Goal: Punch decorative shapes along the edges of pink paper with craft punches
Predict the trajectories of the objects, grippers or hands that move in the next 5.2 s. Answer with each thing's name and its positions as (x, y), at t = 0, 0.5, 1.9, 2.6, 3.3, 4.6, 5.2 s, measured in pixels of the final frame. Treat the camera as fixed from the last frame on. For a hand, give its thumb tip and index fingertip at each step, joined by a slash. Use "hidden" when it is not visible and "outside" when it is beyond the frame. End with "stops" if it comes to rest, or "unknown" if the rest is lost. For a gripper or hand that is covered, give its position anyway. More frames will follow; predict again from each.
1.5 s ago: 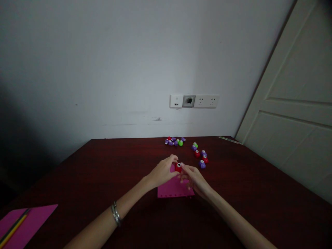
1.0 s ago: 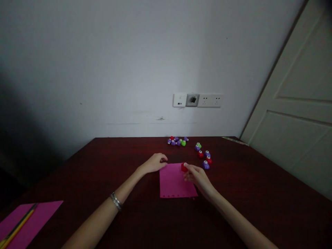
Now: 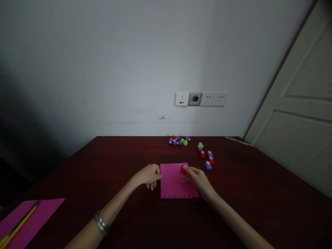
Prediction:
pink paper sheet with punched edge: (177, 180) (177, 180) (169, 147) (169, 143) (168, 142) (169, 144) (170, 145)
red craft punch: (184, 169) (184, 170) (194, 160) (188, 164) stops
left hand: (163, 178)/(160, 180) (163, 185)/(163, 184) (159, 145)/(160, 144) (157, 142)/(158, 139) (156, 142)/(157, 139) (158, 143)/(159, 140) (159, 144)/(161, 142)
right hand: (185, 167)/(183, 173) (185, 167)/(183, 173) (196, 160)/(193, 160) (189, 167)/(186, 164) (193, 163)/(188, 163) (192, 164)/(189, 163) (190, 165)/(187, 165)

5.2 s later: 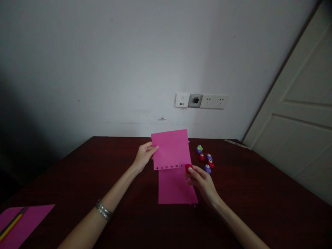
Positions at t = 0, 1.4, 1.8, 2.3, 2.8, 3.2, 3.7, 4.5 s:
right hand: (190, 170)/(187, 170) (190, 171)/(187, 171) (190, 172)/(187, 172) (190, 171)/(187, 172) (190, 171)/(188, 173) (190, 172)/(188, 175) (190, 172)/(190, 176) (190, 173)/(190, 177)

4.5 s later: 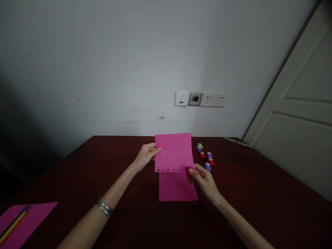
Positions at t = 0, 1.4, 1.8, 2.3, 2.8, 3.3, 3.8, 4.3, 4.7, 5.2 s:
pink paper sheet with punched edge: (174, 152) (175, 153) (175, 153) (176, 154) (174, 151) (172, 150) (169, 147) (169, 161) (172, 171) (173, 177)
red craft punch: (189, 171) (191, 172) (191, 172) (191, 172) (188, 171) (186, 173) (186, 173) (194, 167) (198, 165) (216, 155)
left hand: (161, 149)/(163, 146) (162, 150)/(164, 148) (162, 150)/(165, 148) (162, 150)/(164, 147) (160, 148)/(163, 146) (158, 147)/(161, 144) (157, 145)/(158, 142) (159, 154)/(161, 154) (163, 165)/(165, 165) (160, 170)/(158, 175)
right hand: (190, 170)/(190, 175) (191, 170)/(192, 174) (192, 170)/(193, 174) (192, 170)/(191, 174) (189, 172)/(188, 172) (187, 175)/(185, 172) (189, 172)/(187, 173) (195, 165)/(190, 165) (198, 163)/(192, 162) (211, 155)/(214, 155)

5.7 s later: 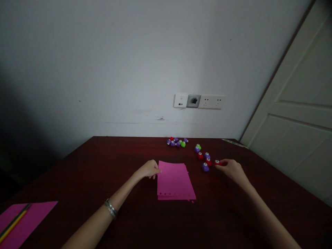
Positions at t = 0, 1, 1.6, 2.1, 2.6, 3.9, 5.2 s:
purple craft punch: (169, 142) (169, 142) (169, 142) (169, 142) (169, 141) (168, 143) (179, 176)
left hand: (161, 171)/(156, 177) (162, 173)/(156, 178) (162, 146)/(162, 147) (170, 144)/(168, 142) (169, 143)/(168, 143) (170, 141)/(169, 142) (181, 170)/(178, 175)
right hand: (216, 165)/(218, 165) (215, 162)/(225, 170) (188, 171)/(197, 179) (190, 168)/(198, 175) (191, 168)/(199, 175) (191, 168)/(198, 176) (176, 183)/(176, 172)

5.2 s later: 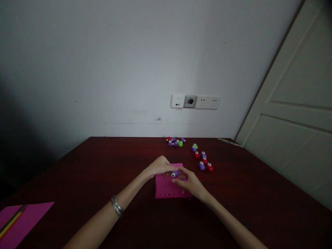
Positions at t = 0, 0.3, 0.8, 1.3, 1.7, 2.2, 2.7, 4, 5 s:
pink paper sheet with punched edge: (171, 181) (171, 181) (171, 181) (171, 181) (172, 179) (170, 171) (166, 163) (179, 140) (181, 147)
purple craft punch: (175, 174) (176, 175) (185, 164) (184, 165) (185, 166) (187, 162) (186, 165) (194, 156) (177, 168)
left hand: (178, 169)/(175, 174) (180, 169)/(175, 175) (158, 162)/(156, 161) (159, 176)/(159, 165) (158, 176)/(158, 164) (160, 157)/(159, 156) (158, 145)/(157, 144) (169, 149)/(170, 152) (169, 148)/(169, 151)
right hand: (173, 181)/(173, 170) (174, 178)/(173, 172) (185, 163)/(183, 165) (183, 163)/(183, 167) (183, 164)/(182, 167) (187, 162)/(186, 162) (189, 167)/(184, 164) (193, 159)/(193, 154) (181, 166)/(175, 170)

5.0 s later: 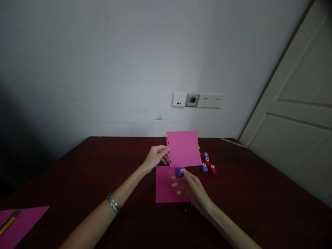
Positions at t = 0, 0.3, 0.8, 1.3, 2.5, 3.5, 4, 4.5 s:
pink paper sheet with punched edge: (184, 149) (185, 150) (186, 150) (185, 149) (189, 152) (189, 153) (190, 153) (192, 156)
left hand: (170, 150)/(170, 154) (171, 151)/(172, 154) (171, 151)/(172, 155) (171, 151)/(172, 154) (176, 155)/(175, 158) (176, 156)/(174, 160) stops

